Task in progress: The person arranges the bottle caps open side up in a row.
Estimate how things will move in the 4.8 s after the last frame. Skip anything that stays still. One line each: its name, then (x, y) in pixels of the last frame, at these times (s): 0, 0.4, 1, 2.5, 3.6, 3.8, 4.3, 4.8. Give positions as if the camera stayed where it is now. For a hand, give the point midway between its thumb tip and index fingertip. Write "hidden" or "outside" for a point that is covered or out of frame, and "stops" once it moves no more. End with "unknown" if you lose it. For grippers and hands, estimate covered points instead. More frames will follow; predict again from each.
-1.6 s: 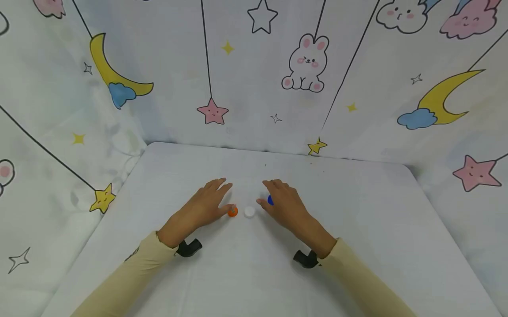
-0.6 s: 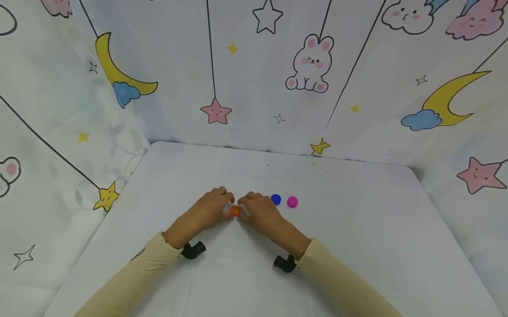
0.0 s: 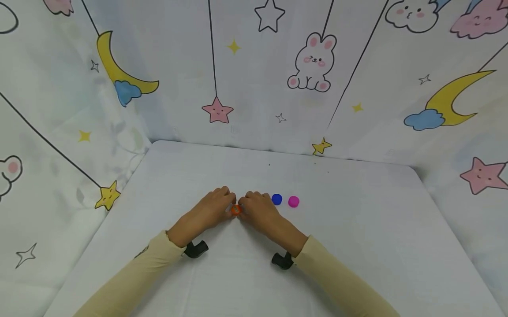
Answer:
orange bottle cap: (236, 210) (235, 210) (235, 209) (239, 196) (236, 202) (237, 203) (236, 207) (236, 208)
left hand: (234, 212) (235, 212) (235, 210) (235, 199) (235, 203) (234, 205) (235, 209) (235, 211)
right hand: (240, 212) (240, 212) (240, 211) (244, 199) (239, 205) (239, 206) (239, 210) (239, 211)

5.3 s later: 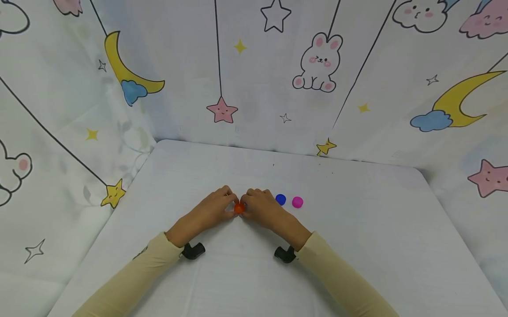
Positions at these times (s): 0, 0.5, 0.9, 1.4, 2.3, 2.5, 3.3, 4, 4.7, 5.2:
left hand: (238, 211) (239, 210) (252, 209) (256, 213) (257, 214) (256, 213) (255, 207) stops
right hand: (242, 211) (247, 209) (257, 211) (261, 215) (260, 215) (260, 215) (260, 210) (261, 210) (264, 205) (262, 209)

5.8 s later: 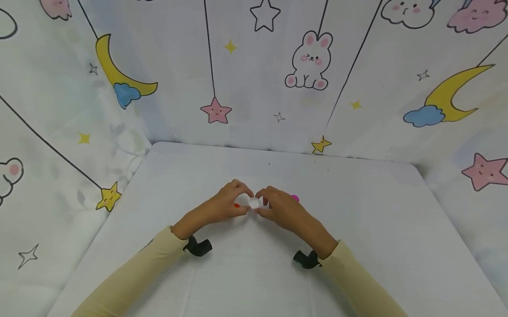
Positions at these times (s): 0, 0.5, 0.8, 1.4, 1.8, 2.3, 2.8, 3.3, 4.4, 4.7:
left hand: (251, 204) (251, 211) (251, 211) (249, 211) (249, 212) (249, 212) (253, 208) (268, 196) (277, 200) (277, 201)
right hand: (257, 207) (256, 213) (255, 213) (253, 213) (253, 213) (254, 213) (262, 207) (278, 197) (281, 201) (280, 201)

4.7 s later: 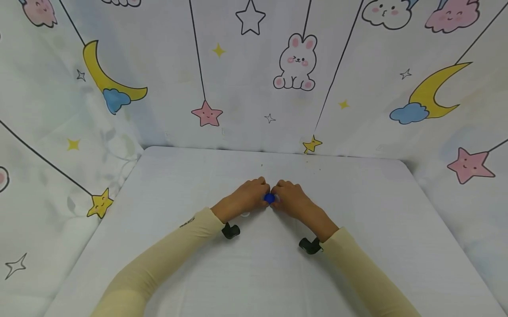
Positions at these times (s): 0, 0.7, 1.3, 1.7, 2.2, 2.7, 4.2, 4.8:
blue bottle cap: (270, 198) (269, 198) (268, 196) (268, 194) (266, 193) (264, 192) (264, 205) (262, 210)
left hand: (269, 201) (269, 200) (267, 198) (267, 196) (266, 196) (263, 194) (263, 208) (262, 213)
right hand: (273, 201) (272, 201) (272, 200) (272, 200) (271, 197) (268, 196) (267, 209) (265, 213)

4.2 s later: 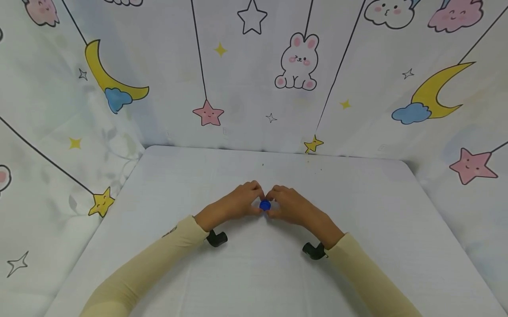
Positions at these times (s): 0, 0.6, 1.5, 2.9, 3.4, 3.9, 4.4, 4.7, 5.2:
left hand: (264, 208) (263, 213) (262, 214) (285, 199) stops
right hand: (267, 208) (266, 213) (265, 214) (290, 201) stops

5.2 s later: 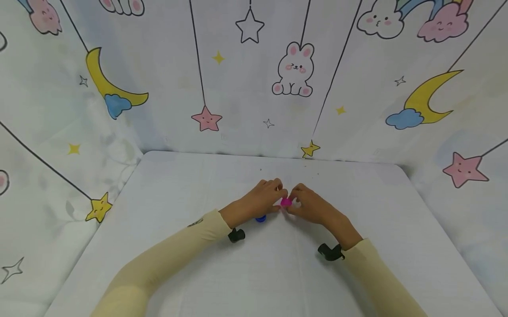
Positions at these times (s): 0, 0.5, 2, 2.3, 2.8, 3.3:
pink bottle cap: (286, 203) (285, 202) (281, 205) (280, 207) (278, 214) (277, 215)
left hand: (284, 205) (284, 206) (278, 205) (278, 209) (278, 217) (277, 218)
right hand: (289, 208) (286, 209) (284, 209) (284, 212) (281, 218) (280, 219)

